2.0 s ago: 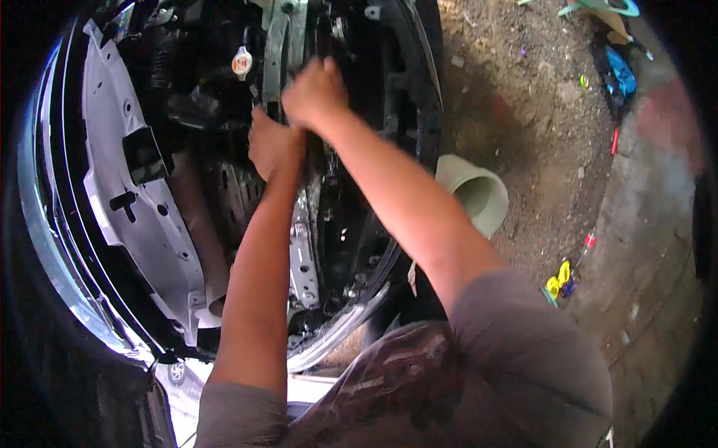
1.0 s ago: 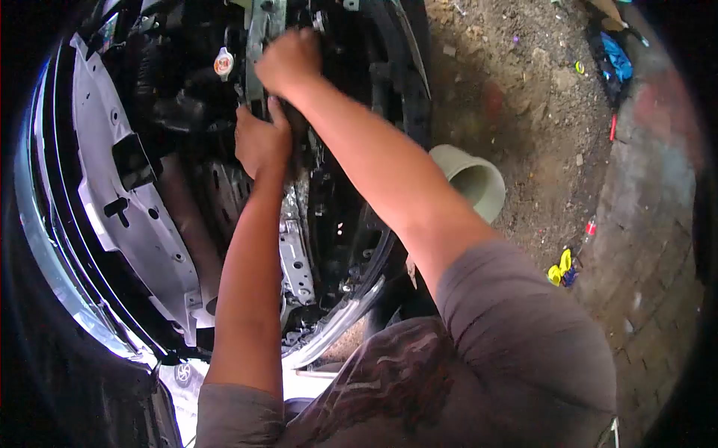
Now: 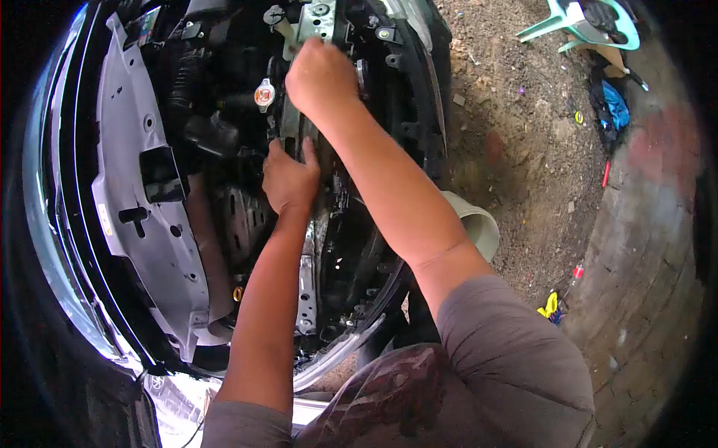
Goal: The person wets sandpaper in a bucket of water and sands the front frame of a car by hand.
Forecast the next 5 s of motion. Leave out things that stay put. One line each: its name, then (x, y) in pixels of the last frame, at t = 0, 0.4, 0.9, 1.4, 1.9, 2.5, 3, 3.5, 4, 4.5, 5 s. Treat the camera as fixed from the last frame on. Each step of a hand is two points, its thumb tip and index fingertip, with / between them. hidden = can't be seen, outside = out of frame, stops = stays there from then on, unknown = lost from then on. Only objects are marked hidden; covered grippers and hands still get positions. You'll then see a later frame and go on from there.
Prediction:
dark grey folded sandpaper: (318, 56) (329, 40) (324, 31) (319, 23) (317, 22) (317, 13) (308, 16) (315, 5) (320, 7) (322, 4) (317, 9)
right hand: (304, 60)/(323, 39) (288, 55)/(322, 27) (293, 29)/(324, 2) (301, 46)/(312, 15) (296, 41)/(299, 12) (303, 32)/(325, 3) (286, 33)/(296, 5) (307, 23)/(307, 1) (308, 25)/(310, 6) (306, 23)/outside (299, 31)/(320, 1)

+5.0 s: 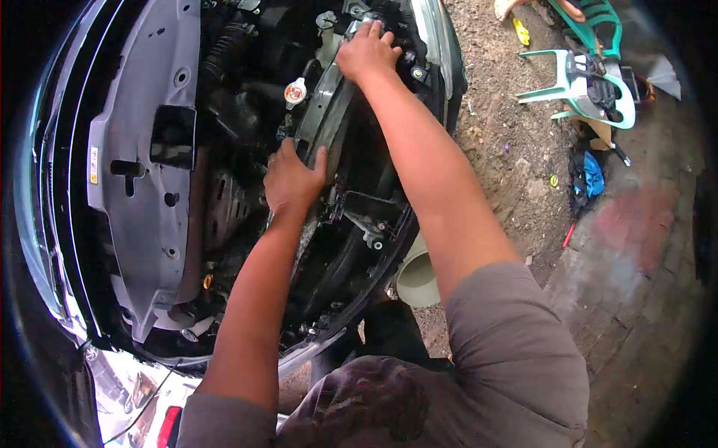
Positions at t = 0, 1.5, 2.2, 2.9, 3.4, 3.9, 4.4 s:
dark grey folded sandpaper: (368, 29) (323, 63) (331, 60) (352, 27) (339, 58) (360, 37) (355, 52)
right hand: (345, 44)/(372, 23) (334, 76)/(315, 66) (345, 58)/(327, 58) (360, 32)/(340, 19) (351, 56)/(337, 51) (347, 64)/(348, 56) (330, 82)/(332, 62)

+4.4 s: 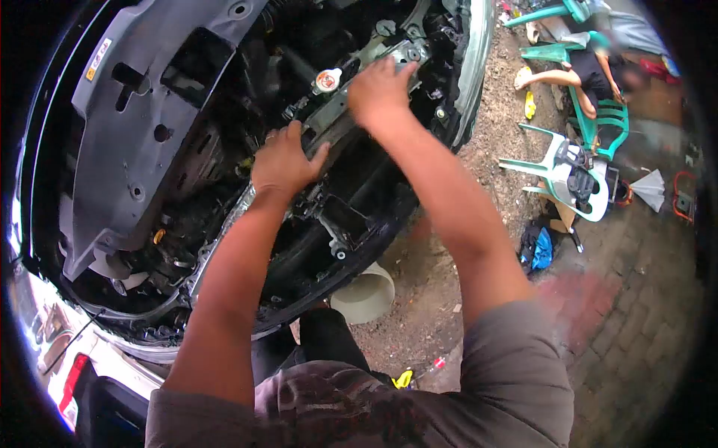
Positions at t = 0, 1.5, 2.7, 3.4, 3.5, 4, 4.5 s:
dark grey folded sandpaper: (398, 69) (403, 86) (413, 96) (415, 85) (400, 99) (444, 39) (408, 45)
right hand: (363, 86)/(372, 69) (395, 97)/(401, 86) (384, 112)/(405, 76) (391, 101)/(408, 70) (393, 116)/(402, 86) (429, 48)/(430, 40) (411, 57)/(409, 46)

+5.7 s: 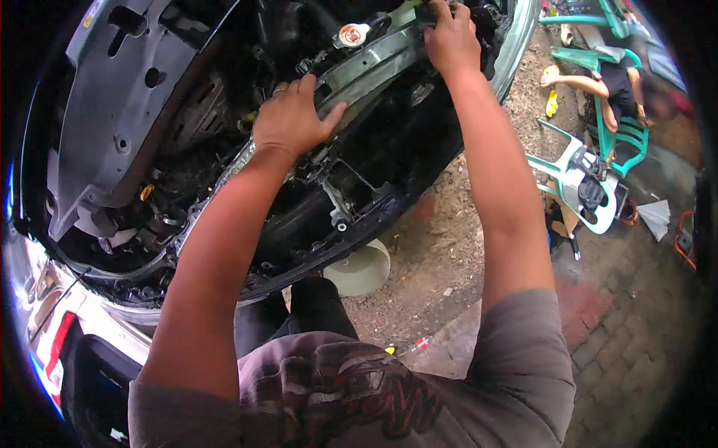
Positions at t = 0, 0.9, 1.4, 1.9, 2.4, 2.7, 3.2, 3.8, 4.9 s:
dark grey folded sandpaper: (431, 16) (444, 38) (450, 32) (449, 39) (441, 23) (439, 43) (404, 103) (353, 294) (338, 296)
left hand: (340, 105)/(306, 84) (341, 103)/(308, 78) (342, 106)/(309, 77) (342, 106)/(309, 77) (339, 107)/(306, 83) (340, 107)/(308, 81) (346, 109)/(309, 81) (340, 91)/(302, 54) (287, 180)/(291, 146)
right hand: (436, 27)/outside (437, 63)/(436, 30) (435, 46)/(445, 20) (433, 64)/(442, 25) (415, 33)/(416, 26) (399, 42)/(405, 41) (411, 115)/(397, 98) (358, 293)/(361, 285) (356, 295)/(351, 285)

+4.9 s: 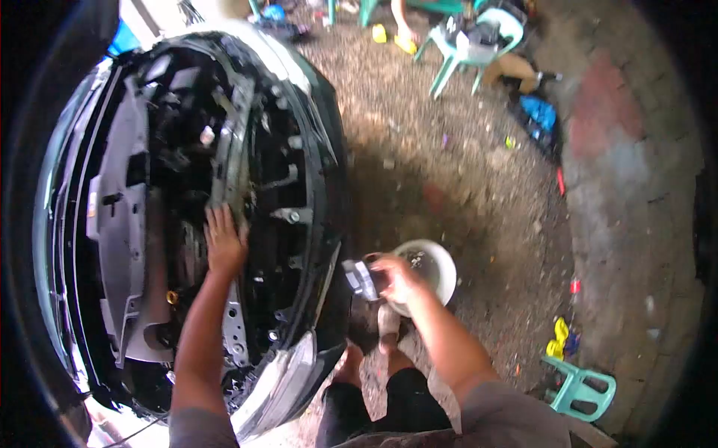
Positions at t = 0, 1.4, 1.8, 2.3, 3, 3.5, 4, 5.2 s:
dark grey folded sandpaper: (362, 279) (400, 239) (429, 258) (430, 269) (430, 264) (424, 260) (427, 261) (428, 254)
left hand: (243, 227)/(224, 204) (240, 239)/(207, 222) stops
right hand: (373, 263)/(363, 261) (410, 228)/(406, 232) (432, 258)/(431, 258) (434, 265)/(434, 268) (435, 264)/(436, 266) (435, 260)/(432, 263) (438, 261)/(435, 264) (442, 255)/(436, 257)

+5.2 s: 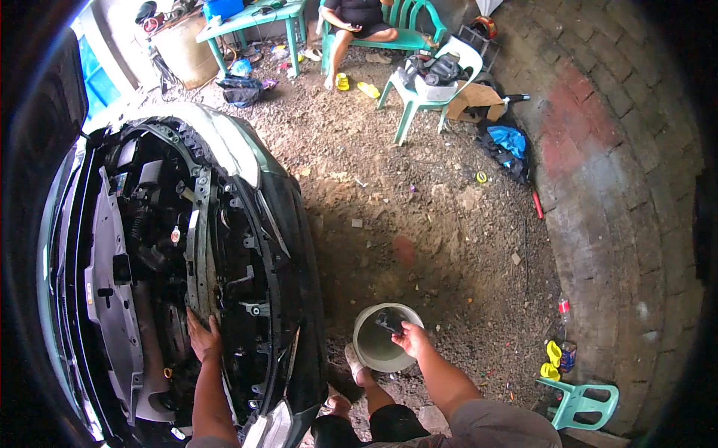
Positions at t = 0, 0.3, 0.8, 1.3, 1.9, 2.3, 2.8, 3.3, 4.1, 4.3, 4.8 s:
dark grey folded sandpaper: (389, 321) (390, 319) (392, 318) (389, 322) (382, 329) (322, 281) (189, 256) (339, 265) (393, 340) (391, 340) (386, 332)
left hand: (211, 318)/(186, 308) (210, 318)/(186, 307) (211, 318)/(186, 307) (207, 317)/(185, 307) (204, 318)/(183, 310) (214, 315)/(192, 302) (208, 288)/(186, 270) (224, 337)/(209, 316) (210, 263)/(193, 244) (213, 245)/(195, 227) (213, 238)/(200, 219)
right hand: (402, 321)/(397, 324) (402, 320)/(397, 322) (405, 319)/(400, 321) (395, 322)/(390, 321) (388, 330)/(381, 331) (330, 288)/(329, 299) (198, 241)/(196, 244) (350, 257)/(341, 258) (402, 341)/(396, 343) (397, 342)/(392, 343) (391, 337)/(386, 337)

